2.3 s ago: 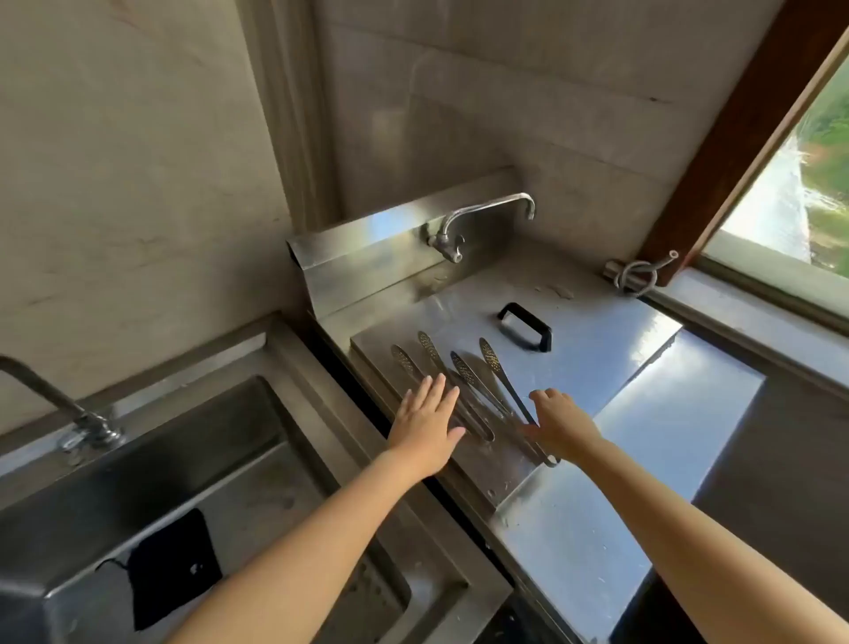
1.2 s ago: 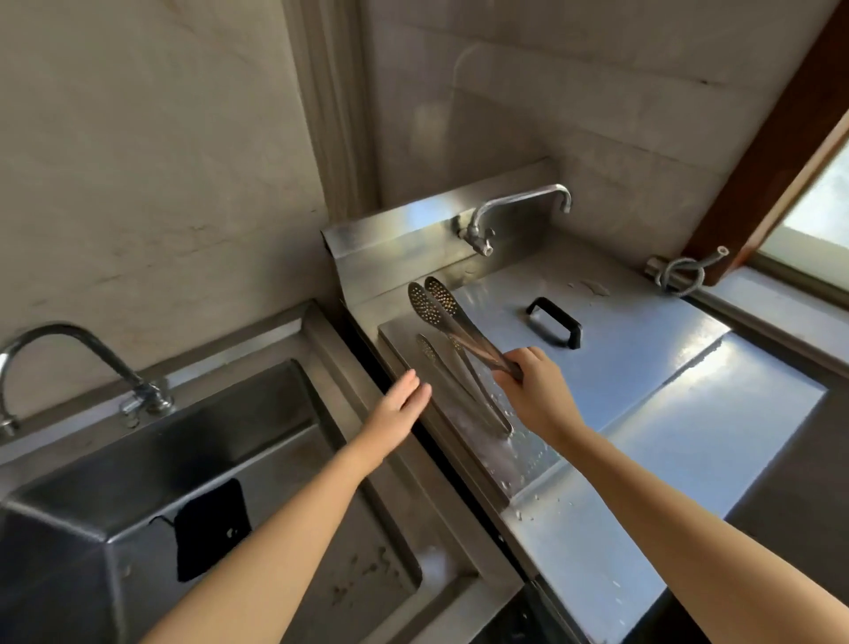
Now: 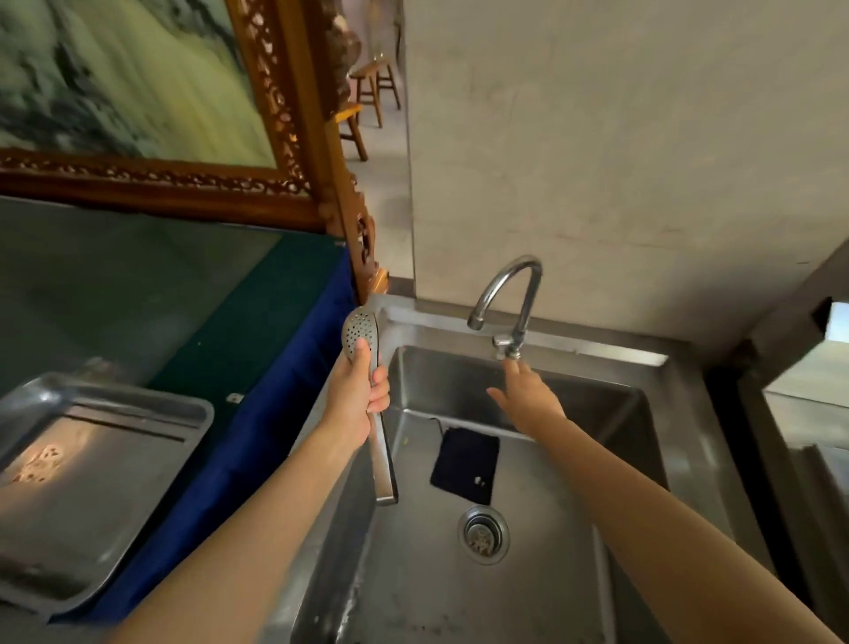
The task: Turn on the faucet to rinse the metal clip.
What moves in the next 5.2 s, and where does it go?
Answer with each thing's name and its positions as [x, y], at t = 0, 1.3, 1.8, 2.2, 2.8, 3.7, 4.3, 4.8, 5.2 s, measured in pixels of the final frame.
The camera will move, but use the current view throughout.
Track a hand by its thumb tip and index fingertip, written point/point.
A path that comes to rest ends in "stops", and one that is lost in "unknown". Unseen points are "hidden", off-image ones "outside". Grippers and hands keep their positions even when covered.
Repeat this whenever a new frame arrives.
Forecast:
perforated metal tongs: [373, 405] [441, 417] [436, 410] [429, 407] [447, 426] [466, 402] [455, 417] [442, 410] [460, 393]
left hand: [362, 338]/[380, 350] [437, 371]/[453, 387] [433, 362]/[448, 378] [431, 359]/[444, 371] [442, 367]/[466, 407] [466, 360]/[475, 370] [477, 347]/[482, 368] [461, 347]/[473, 363] [456, 357]/[462, 365]
right hand: [490, 389]/[504, 359] [511, 357]/[505, 326] [506, 352]/[501, 331] [501, 352]/[501, 336] [497, 365]/[494, 362] [469, 359]/[471, 358] [482, 349]/[479, 365] [472, 344]/[472, 362] [473, 347]/[470, 356]

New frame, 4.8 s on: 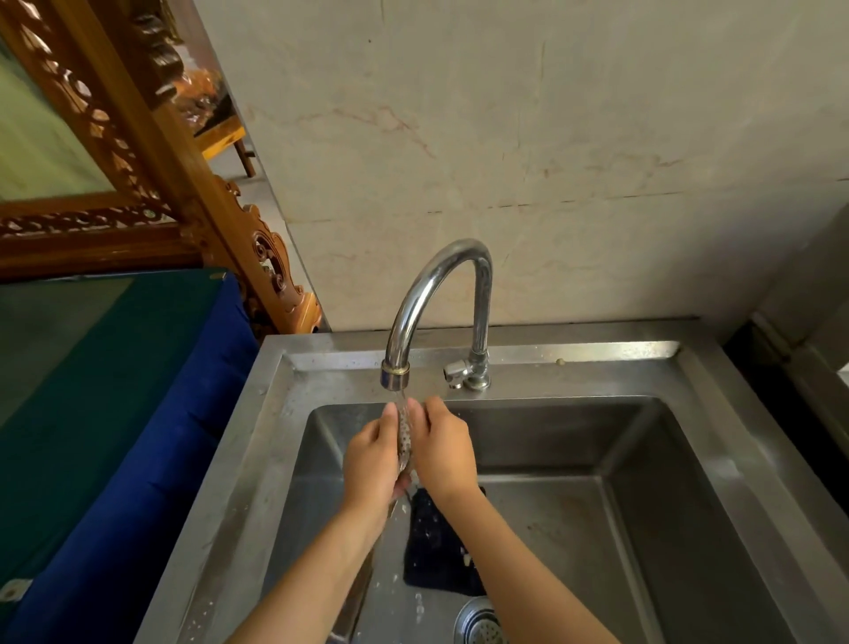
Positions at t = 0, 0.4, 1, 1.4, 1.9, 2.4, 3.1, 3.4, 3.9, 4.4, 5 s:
perforated metal tongs: [381, 518] [406, 476] [424, 466] [420, 479] [390, 536] [391, 520] [382, 515] [375, 525] [371, 509] [395, 498] [419, 547]
left hand: [391, 407]/[416, 426] [389, 422]/[400, 434] [433, 420]/[424, 440] [400, 419]/[416, 433] [414, 436]/[421, 438] [393, 417]/[414, 429] [353, 405]/[383, 448] [353, 419]/[391, 443] [357, 423]/[379, 435] [383, 405]/[414, 430] [386, 413]/[411, 423]
right hand: [408, 399]/[412, 428] [411, 401]/[410, 414] [441, 392]/[436, 430] [425, 396]/[423, 421] [422, 396]/[417, 426] [409, 416]/[410, 423] [401, 440]/[415, 404] [419, 404]/[414, 431] [394, 426]/[402, 437] [383, 407]/[397, 408] [404, 403]/[406, 435]

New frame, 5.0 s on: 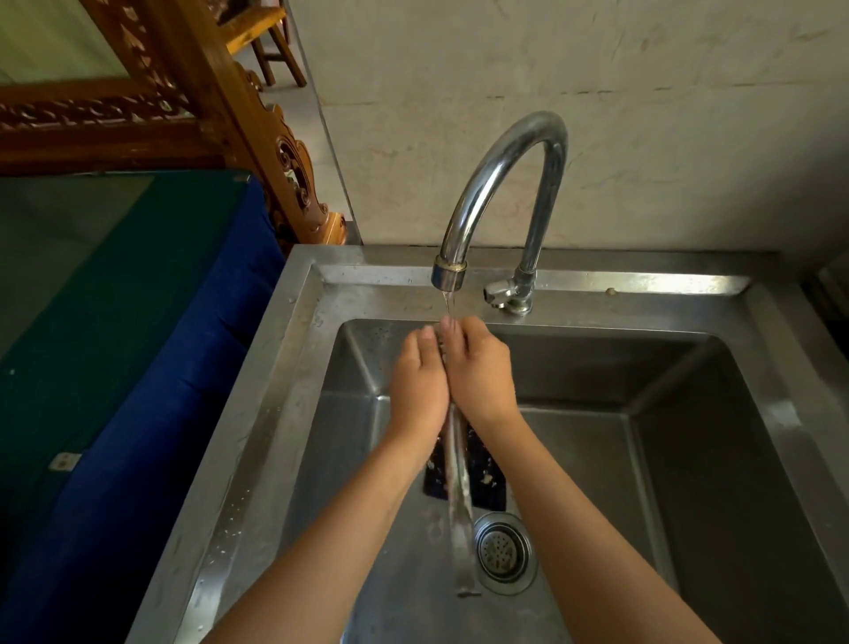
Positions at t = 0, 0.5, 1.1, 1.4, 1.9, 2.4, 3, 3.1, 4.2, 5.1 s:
perforated metal tongs: [455, 458] [464, 443] [441, 438] [467, 436] [471, 428] [440, 353] [433, 332] [426, 332] [457, 362] [455, 369]
left hand: [426, 325]/[452, 337] [443, 328]/[459, 338] [440, 301]/[468, 320] [450, 320]/[472, 330] [456, 324]/[471, 333] [391, 270]/[419, 280] [423, 300]/[448, 329] [408, 304]/[437, 341] [463, 323]/[483, 354] [440, 332]/[451, 332]
right hand: [446, 316]/[448, 348] [455, 297]/[456, 344] [456, 315]/[443, 335] [463, 296]/[451, 348] [470, 295]/[455, 340] [449, 411]/[457, 376] [450, 362]/[438, 354] [447, 364]/[433, 359] [478, 400]/[466, 423] [468, 416]/[461, 425]

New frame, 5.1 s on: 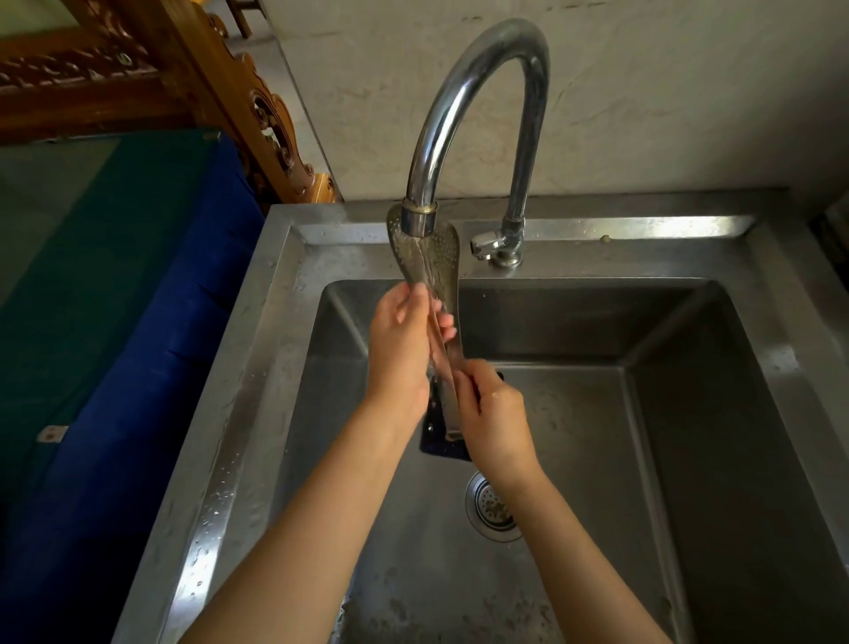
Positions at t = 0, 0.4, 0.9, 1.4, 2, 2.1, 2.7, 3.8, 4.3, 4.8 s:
perforated metal tongs: [439, 325] [435, 327] [424, 317] [439, 332] [462, 296] [458, 295] [429, 326] [408, 302] [433, 323] [465, 336]
left hand: [421, 287]/[434, 287] [400, 278]/[421, 316] [383, 274]/[413, 316] [405, 293]/[431, 301] [446, 352]/[459, 364] [436, 337]/[455, 356] [404, 341]/[442, 378] [353, 245]/[384, 266] [372, 266]/[430, 266] [452, 244]/[471, 260]
right hand: [455, 372]/[447, 382] [453, 297]/[445, 348] [443, 305]/[438, 359] [469, 321]/[449, 350] [468, 294]/[455, 312] [464, 294]/[453, 316] [422, 340]/[456, 284] [447, 379]/[438, 395] [463, 381]/[465, 401] [461, 395]/[463, 426]

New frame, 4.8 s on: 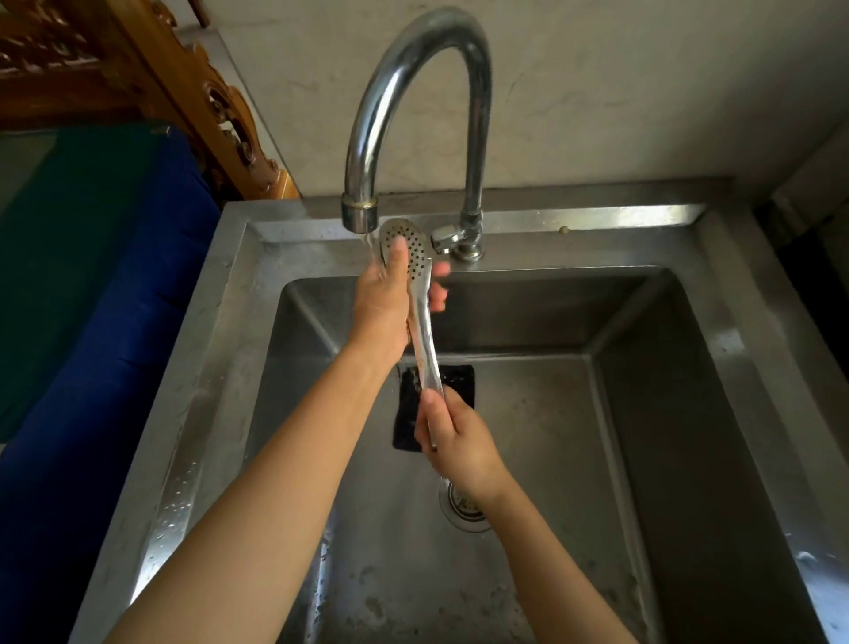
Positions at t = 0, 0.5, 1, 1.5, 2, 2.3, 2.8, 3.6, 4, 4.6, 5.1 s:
perforated metal tongs: [422, 332] [416, 317] [414, 341] [407, 339] [383, 353] [393, 336] [446, 272] [449, 348] [476, 476] [543, 477] [559, 468]
left hand: [405, 239]/[425, 255] [380, 211]/[430, 246] [399, 208]/[410, 258] [343, 296]/[354, 327] [347, 377]/[366, 416] [366, 348]/[403, 392] [450, 291]/[440, 299] [418, 380]/[427, 334] [454, 492]/[453, 478] [468, 426]/[457, 404] [442, 447]/[431, 412]
right hand: [420, 391]/[423, 422] [427, 383]/[437, 412] [415, 399]/[421, 415] [450, 314]/[471, 323] [362, 266]/[371, 284] [388, 205]/[376, 232] [515, 167]/[486, 184] [529, 358]/[533, 334] [543, 490]/[540, 478] [567, 515]/[570, 502] [568, 496]/[585, 487]

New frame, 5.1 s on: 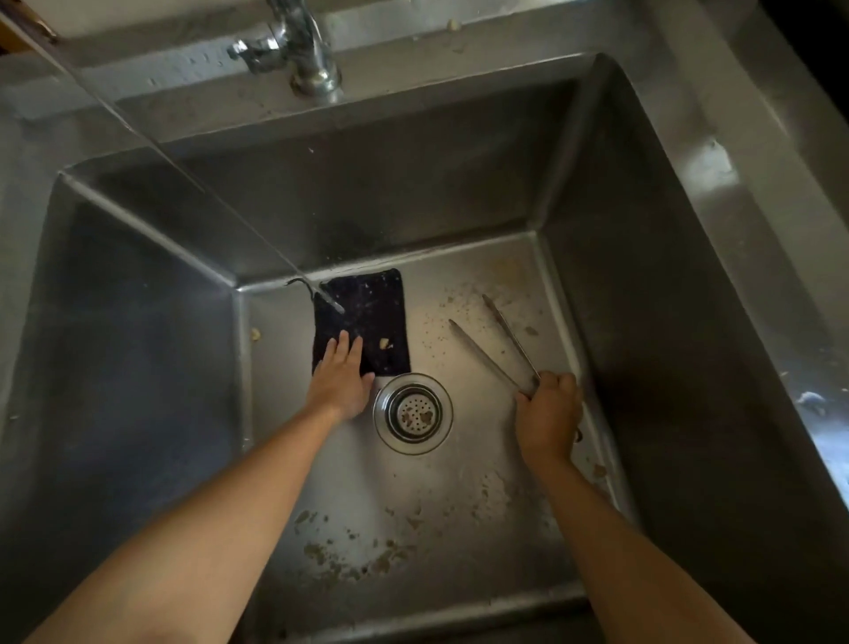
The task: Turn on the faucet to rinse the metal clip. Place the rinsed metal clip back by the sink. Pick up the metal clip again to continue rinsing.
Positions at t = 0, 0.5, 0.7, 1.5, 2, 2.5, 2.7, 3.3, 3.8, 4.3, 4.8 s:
perforated metal tongs: hidden hidden hidden hidden outside hidden outside [223, 219] [263, 243] [296, 280] [287, 277]
left hand: [371, 367]/[354, 330] [387, 375]/[364, 340] [403, 365]/[384, 350] outside outside outside outside [130, 148]/[143, 140] [194, 148]/[204, 143] [213, 150]/[248, 169] [202, 151]/[232, 198]
right hand: [522, 394]/[541, 381] [521, 390]/[545, 376] [533, 383]/[557, 359] unknown

